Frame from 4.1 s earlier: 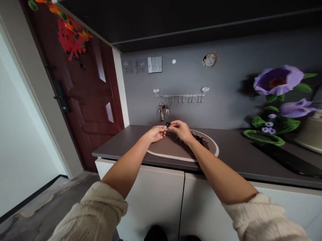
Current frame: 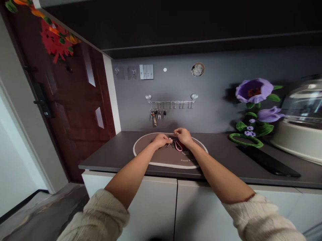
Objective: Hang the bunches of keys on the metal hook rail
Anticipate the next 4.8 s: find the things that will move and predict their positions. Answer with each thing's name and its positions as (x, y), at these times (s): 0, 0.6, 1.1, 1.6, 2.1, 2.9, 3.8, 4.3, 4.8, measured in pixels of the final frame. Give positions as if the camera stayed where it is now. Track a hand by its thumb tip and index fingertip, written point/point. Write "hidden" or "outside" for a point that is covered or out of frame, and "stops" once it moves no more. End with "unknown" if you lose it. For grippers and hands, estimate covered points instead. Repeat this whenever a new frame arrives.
keys with pink loop strap: (177, 145) (175, 143) (171, 139) (166, 139) (167, 139) (170, 137) (170, 135) (172, 126) (171, 116)
left hand: (173, 141)/(169, 143) (169, 139)/(167, 139) (167, 131)/(165, 131) (167, 130)/(166, 129) (168, 129)/(166, 129) (168, 130)/(168, 129) (167, 127)/(167, 126) (163, 126)/(165, 128) (165, 129)/(167, 131)
right hand: (175, 133)/(174, 133) (176, 135)/(173, 134) (174, 134)/(172, 133) (171, 129)/(168, 129) (170, 130)/(170, 131) (172, 127)/(172, 127) (170, 127)/(170, 128) (172, 120)/(173, 121) (173, 110)/(172, 109)

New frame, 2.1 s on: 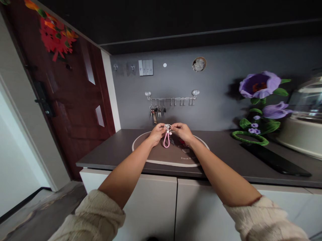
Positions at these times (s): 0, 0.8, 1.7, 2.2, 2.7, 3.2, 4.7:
keys with pink loop strap: (167, 137) (171, 134) (170, 132) (172, 123) (171, 113) (171, 115) (173, 115)
left hand: (168, 126)/(166, 126) (168, 128)/(169, 127) (167, 123)/(167, 123) (163, 123)/(165, 125) (165, 126)/(167, 128) (164, 127)/(166, 129) (171, 139)/(171, 140)
right hand: (171, 127)/(170, 128) (173, 124)/(172, 124) (170, 124)/(170, 125) (172, 116)/(173, 117) (173, 106)/(173, 106) (173, 108)/(172, 108) (175, 135)/(173, 134)

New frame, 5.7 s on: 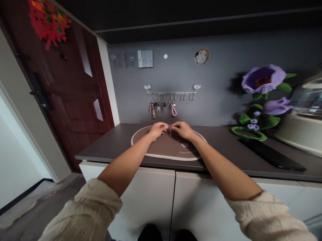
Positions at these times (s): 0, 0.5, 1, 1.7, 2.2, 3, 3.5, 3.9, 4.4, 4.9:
small silver keys on ring: (171, 129) (170, 128) (171, 127) (177, 121) (180, 106) (177, 103) (177, 105) stops
left hand: (168, 127)/(169, 126) (169, 124)/(169, 124) (171, 125)/(171, 124) (172, 117)/(173, 117) (170, 123)/(171, 124) (170, 124)/(171, 125) (169, 123)/(171, 125) (170, 124)/(172, 125) (174, 127)/(174, 127) (180, 134)/(181, 133)
right hand: (172, 128)/(171, 129) (171, 125)/(171, 126) (172, 123)/(173, 123) (179, 117)/(179, 118) (181, 102)/(182, 103) (179, 99)/(176, 100) (179, 102)/(177, 102) (180, 103)/(178, 104) (182, 114)/(182, 115) (185, 128)/(184, 130)

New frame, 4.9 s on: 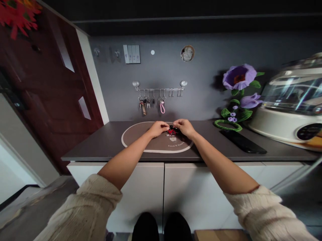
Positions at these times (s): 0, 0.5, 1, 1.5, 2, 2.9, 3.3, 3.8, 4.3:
keys with red strap: (171, 132) (172, 131) (169, 129) (167, 127) (168, 126) (171, 122) (174, 122) (172, 115) (170, 102)
left hand: (169, 128)/(170, 128) (170, 131)/(171, 132) (167, 125)/(168, 126) (165, 120)/(164, 121) (167, 119)/(166, 120) (169, 122)/(168, 120) (170, 122)/(168, 119) (167, 120)/(167, 121) (165, 119)/(166, 120)
right hand: (174, 123)/(173, 124) (174, 125)/(173, 126) (174, 124)/(172, 125) (171, 124)/(170, 125) (169, 124)/(169, 125) (176, 117)/(175, 117) (176, 113)/(176, 113) (173, 106)/(174, 106) (173, 94)/(171, 94)

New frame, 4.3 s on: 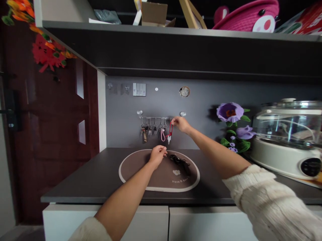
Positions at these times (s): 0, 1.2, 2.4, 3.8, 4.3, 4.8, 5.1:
black keys with brown strap: (182, 165) (182, 165) (182, 165) (179, 164) (179, 163) (176, 161) (176, 161)
left hand: (166, 148)/(167, 149) (165, 148)/(165, 150) (169, 156)/(168, 155) (172, 157)/(171, 156) (173, 153)/(172, 155) (171, 150)/(170, 151) (171, 150)/(171, 150)
right hand: (173, 123)/(172, 124) (172, 124)/(171, 124) (174, 147)/(173, 147) (174, 153)/(175, 154) (173, 150)/(174, 152) stops

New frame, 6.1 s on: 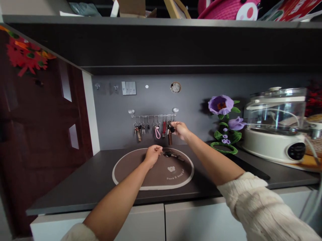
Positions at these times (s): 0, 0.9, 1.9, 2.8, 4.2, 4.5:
dark keys with metal clasp: (171, 155) (171, 155) (171, 155) (168, 161) (167, 157) (168, 156)
right hand: (171, 124)/(171, 125) (170, 125)/(168, 124) (170, 131)/(169, 131) (168, 154)/(167, 154) (167, 144)/(168, 143) (167, 144)/(168, 142)

